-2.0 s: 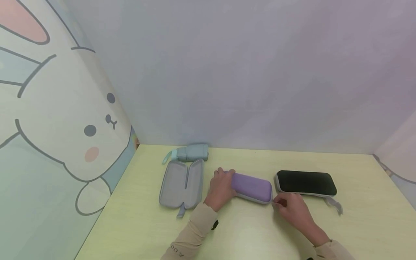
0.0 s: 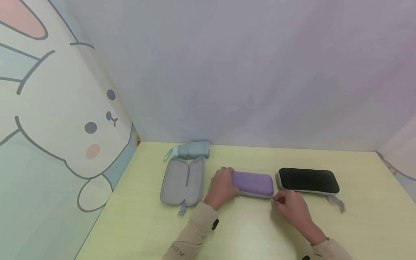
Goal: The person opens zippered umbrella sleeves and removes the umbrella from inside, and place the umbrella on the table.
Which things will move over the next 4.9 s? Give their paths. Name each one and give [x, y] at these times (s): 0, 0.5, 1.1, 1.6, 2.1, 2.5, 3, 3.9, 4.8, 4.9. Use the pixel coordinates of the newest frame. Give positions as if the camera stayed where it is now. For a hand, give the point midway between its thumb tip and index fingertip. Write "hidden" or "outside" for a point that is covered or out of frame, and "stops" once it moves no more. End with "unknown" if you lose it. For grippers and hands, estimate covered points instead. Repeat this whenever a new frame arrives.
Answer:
purple zippered umbrella case: [250, 183] [249, 181] [249, 180] [248, 180] [249, 179] [249, 179] [248, 179] [248, 180] [240, 183] [239, 183]
left hand: [236, 183] [237, 183] [238, 182] [239, 184] [240, 186] [241, 187] [243, 187] [241, 190] stops
right hand: [278, 204] [275, 200] [274, 196] [271, 195] [268, 194] [266, 194] [262, 195] [259, 197] [251, 196] [251, 194]

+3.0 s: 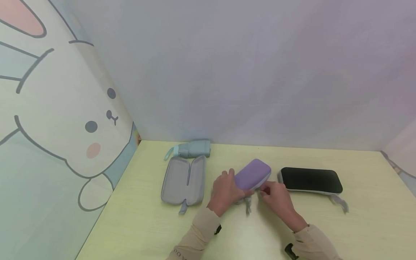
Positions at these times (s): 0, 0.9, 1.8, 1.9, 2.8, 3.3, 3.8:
purple zippered umbrella case: [250, 178] [249, 179] [241, 183] [240, 182] [247, 184] [248, 187] [250, 189]
left hand: [244, 187] [242, 190] [240, 191] [240, 190] [257, 202] [243, 190] [238, 188]
right hand: [264, 194] [261, 197] [253, 196] [253, 193] [257, 179] [264, 185] [267, 188]

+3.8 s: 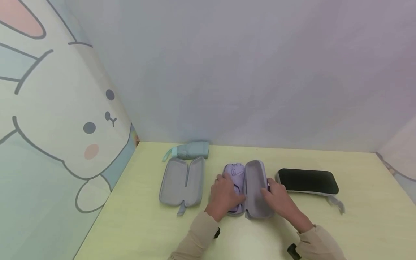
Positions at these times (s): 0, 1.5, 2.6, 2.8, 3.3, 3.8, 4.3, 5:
purple zippered umbrella case: [248, 190] [246, 194] [250, 197] [250, 198] [249, 199] [248, 200] [244, 196] [238, 195]
folded purple umbrella: [235, 185] [235, 180] [239, 150] [240, 151] [239, 159] stops
left hand: [237, 189] [235, 184] [235, 152] [236, 153] [237, 158] [236, 157] [235, 155] [239, 152]
right hand: [265, 189] [268, 195] [270, 197] [270, 198] [269, 198] [267, 199] [264, 193] [254, 188]

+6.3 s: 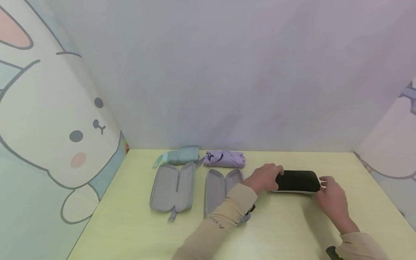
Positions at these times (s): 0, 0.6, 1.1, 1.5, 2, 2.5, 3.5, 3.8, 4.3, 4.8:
right hand: [326, 187] [326, 193] [325, 193] [324, 193] [324, 197] stops

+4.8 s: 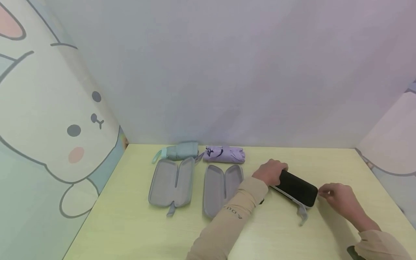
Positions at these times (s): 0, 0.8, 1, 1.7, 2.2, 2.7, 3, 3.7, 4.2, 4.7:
left hand: [285, 178] [285, 179] [286, 179] [288, 179] [288, 179] [288, 179] [288, 180] [289, 181] [291, 176] [299, 186]
right hand: [323, 197] [321, 199] [320, 199] [314, 199] [312, 198] [312, 196] [308, 195] [304, 190] stops

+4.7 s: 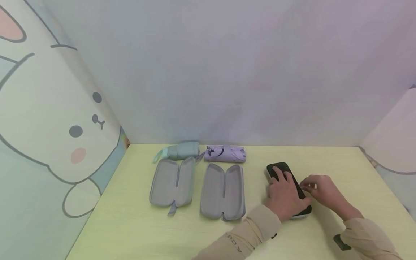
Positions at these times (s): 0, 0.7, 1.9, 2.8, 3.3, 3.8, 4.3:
left hand: [301, 186] [303, 193] [299, 200] stops
right hand: [305, 190] [305, 191] [305, 189] [313, 186] [317, 187] stops

